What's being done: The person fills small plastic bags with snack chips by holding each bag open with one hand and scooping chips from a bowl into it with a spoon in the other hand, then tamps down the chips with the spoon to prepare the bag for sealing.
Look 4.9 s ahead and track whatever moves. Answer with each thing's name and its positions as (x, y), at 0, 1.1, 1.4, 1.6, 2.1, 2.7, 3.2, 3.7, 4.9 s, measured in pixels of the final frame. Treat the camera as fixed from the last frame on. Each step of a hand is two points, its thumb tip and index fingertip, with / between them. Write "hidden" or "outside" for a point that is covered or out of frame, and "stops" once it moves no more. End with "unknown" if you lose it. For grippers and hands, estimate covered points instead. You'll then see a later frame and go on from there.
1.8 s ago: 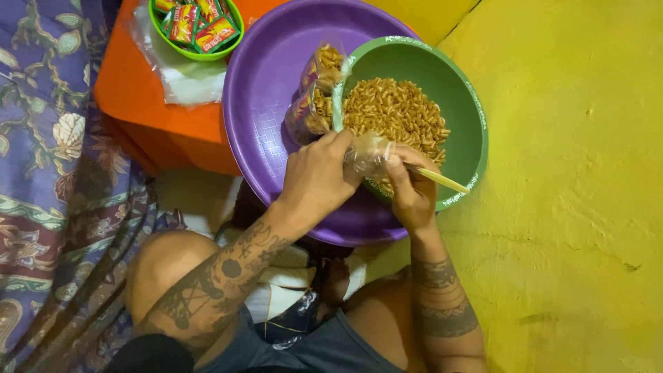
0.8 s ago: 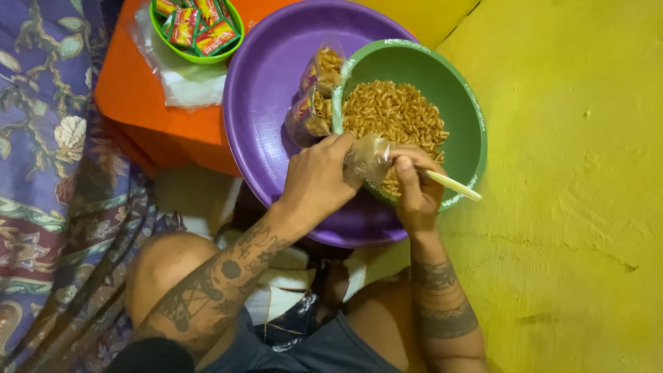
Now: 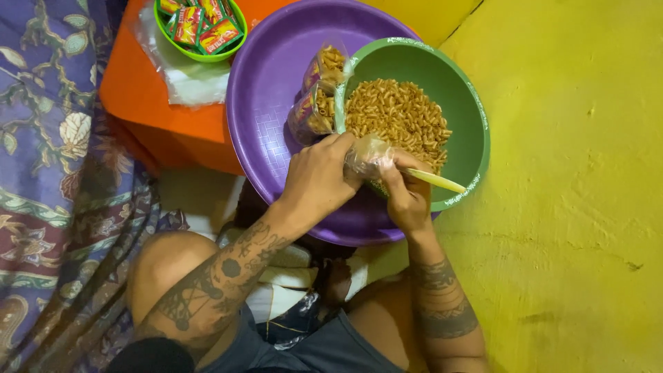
clear plastic bag with chips: (366, 159) (366, 163) (362, 160) (365, 159) (366, 166) (362, 163) (358, 162) (359, 160) (287, 99)
metal spoon: (412, 172) (427, 167) (414, 171) (437, 167) (440, 167) (414, 167) (401, 176) (397, 186) (454, 142)
left hand: (352, 172)/(350, 155) (354, 175)/(351, 156) (358, 176)/(352, 155) (359, 175)/(352, 158) (373, 191)/(365, 175) (365, 181)/(360, 167) (362, 177)/(354, 163) (352, 177)/(346, 156) (316, 120)/(287, 96)
right hand: (386, 161)/(370, 172) (405, 154)/(388, 151) (383, 157)/(367, 162) (419, 151)/(396, 150) (420, 155)/(394, 158) (385, 159)/(375, 160) (361, 166)/(356, 164) (355, 187)/(357, 170) (458, 130)/(433, 132)

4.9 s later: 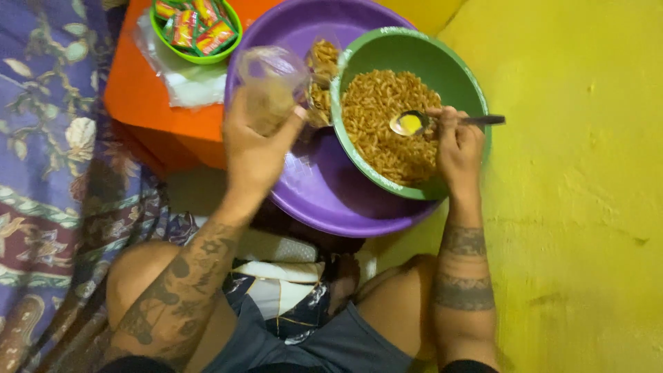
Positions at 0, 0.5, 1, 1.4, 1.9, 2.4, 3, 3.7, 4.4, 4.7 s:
clear plastic bag with chips: (270, 91) (236, 84) (326, 127) (342, 147) (343, 153) (340, 153) (341, 155) (346, 161) (342, 163) (342, 166)
metal spoon: (448, 121) (425, 122) (448, 117) (440, 125) (397, 154) (397, 163) (392, 172) (399, 171) (390, 175) (379, 181)
left hand: (302, 110)/(271, 88) (286, 103)/(262, 95) (330, 158)/(312, 131) (320, 171)/(317, 151) (351, 181)/(338, 152) (362, 180)/(347, 154) (353, 174)/(343, 152) (350, 181)/(343, 157) (343, 177)/(338, 153) (339, 177)/(337, 152)
right hand: (450, 108)/(426, 113) (414, 122)/(411, 130) (442, 106)/(426, 115) (429, 112)/(411, 123) (368, 150)/(363, 146) (359, 160)/(360, 159) (360, 162)/(359, 162) (364, 161)/(360, 163) (360, 162)/(359, 172) (351, 167)/(353, 181)

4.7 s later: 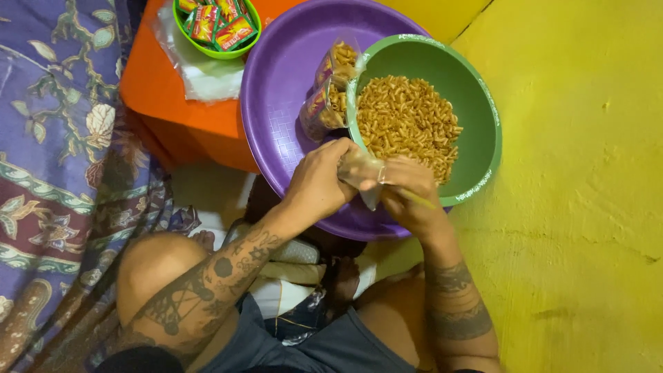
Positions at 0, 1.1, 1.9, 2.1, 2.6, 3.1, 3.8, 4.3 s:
clear plastic bag with chips: (362, 173) (391, 171) (228, 53) (234, 59) (286, 75) (374, 156) (361, 163) (361, 161)
metal spoon: (399, 191) (484, 157) (449, 137) (455, 132) (462, 131) (477, 127) (410, 148) (406, 174)
left hand: (358, 183)/(357, 158) (371, 215)/(375, 179) (270, 89)/(249, 56) (281, 92)/(259, 62) (319, 120)/(306, 101) (355, 188)/(351, 159) (342, 187)/(343, 162) (342, 186)/(344, 158)
right hand: (372, 175)/(372, 188) (481, 158)/(461, 141) (441, 136)/(443, 154) (446, 131)/(437, 145) (454, 127)/(441, 135) (473, 121)/(454, 128) (390, 152)/(385, 169) (380, 164)/(373, 170)

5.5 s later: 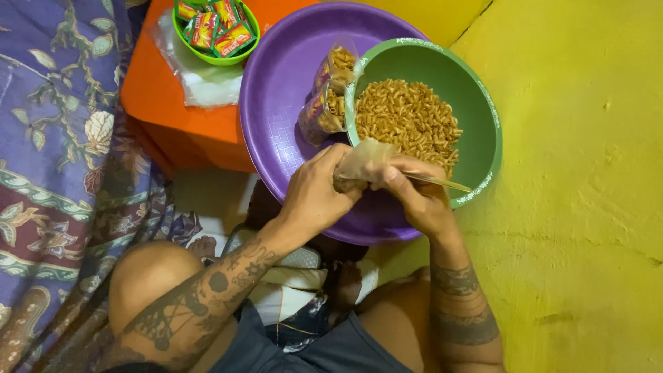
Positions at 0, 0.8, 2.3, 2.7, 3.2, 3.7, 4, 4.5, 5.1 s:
metal spoon: (411, 175) (436, 172) (427, 162) (434, 161) (428, 161) (421, 162) (429, 161) (429, 164) (408, 165)
right hand: (385, 170)/(371, 174) (414, 163)/(396, 160) (422, 162)/(409, 165) (433, 162)/(419, 165) (415, 163)/(404, 164) (405, 163)/(393, 166) (422, 161)/(407, 162) (422, 165)/(406, 168) (392, 164)/(377, 169)

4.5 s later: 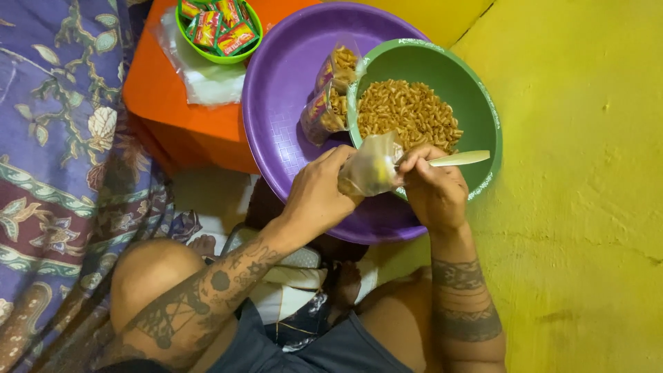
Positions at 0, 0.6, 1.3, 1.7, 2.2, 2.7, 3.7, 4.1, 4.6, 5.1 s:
metal spoon: (429, 163) (408, 163) (432, 162) (440, 167) (430, 173) (434, 175) (425, 139) (422, 146) stops
right hand: (423, 163)/(406, 166) (392, 162)/(377, 167) (414, 157)/(395, 149) (416, 156)/(398, 149) (406, 164)/(393, 161) (407, 166)/(391, 162) (417, 130)/(418, 135) (414, 144)/(415, 148) (418, 137)/(420, 149) (414, 144)/(417, 152)

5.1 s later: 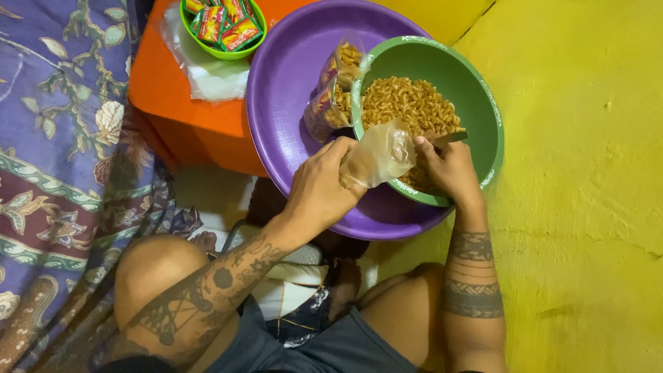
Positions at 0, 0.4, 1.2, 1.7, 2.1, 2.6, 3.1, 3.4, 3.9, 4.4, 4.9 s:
clear plastic bag with chips: (377, 155) (378, 155) (378, 156) (377, 156) (379, 157) (370, 163) (371, 162) (371, 161) (369, 163) stops
metal spoon: (427, 144) (437, 137) (445, 131) (435, 135) (449, 132) (467, 127) (465, 130) (463, 132) (464, 132) (466, 131) (418, 144)
left hand: (358, 181)/(360, 157) (360, 179)/(362, 156) (359, 181)/(362, 158) (358, 182)/(361, 159) (354, 183)/(360, 160) (353, 185)/(351, 170) (354, 185)/(350, 171) (354, 184)/(349, 170) (353, 184)/(349, 170) (347, 181)/(346, 163) (351, 183)/(348, 162)
right hand: (417, 143)/(419, 152) (424, 134)/(423, 154) (439, 123)/(423, 137) (426, 130)/(414, 142) (442, 123)/(426, 131) (464, 115)/(443, 125) (460, 118)/(438, 131) (459, 119)/(437, 132) (457, 120)/(434, 135) (460, 119)/(435, 133) (403, 136)/(392, 151)

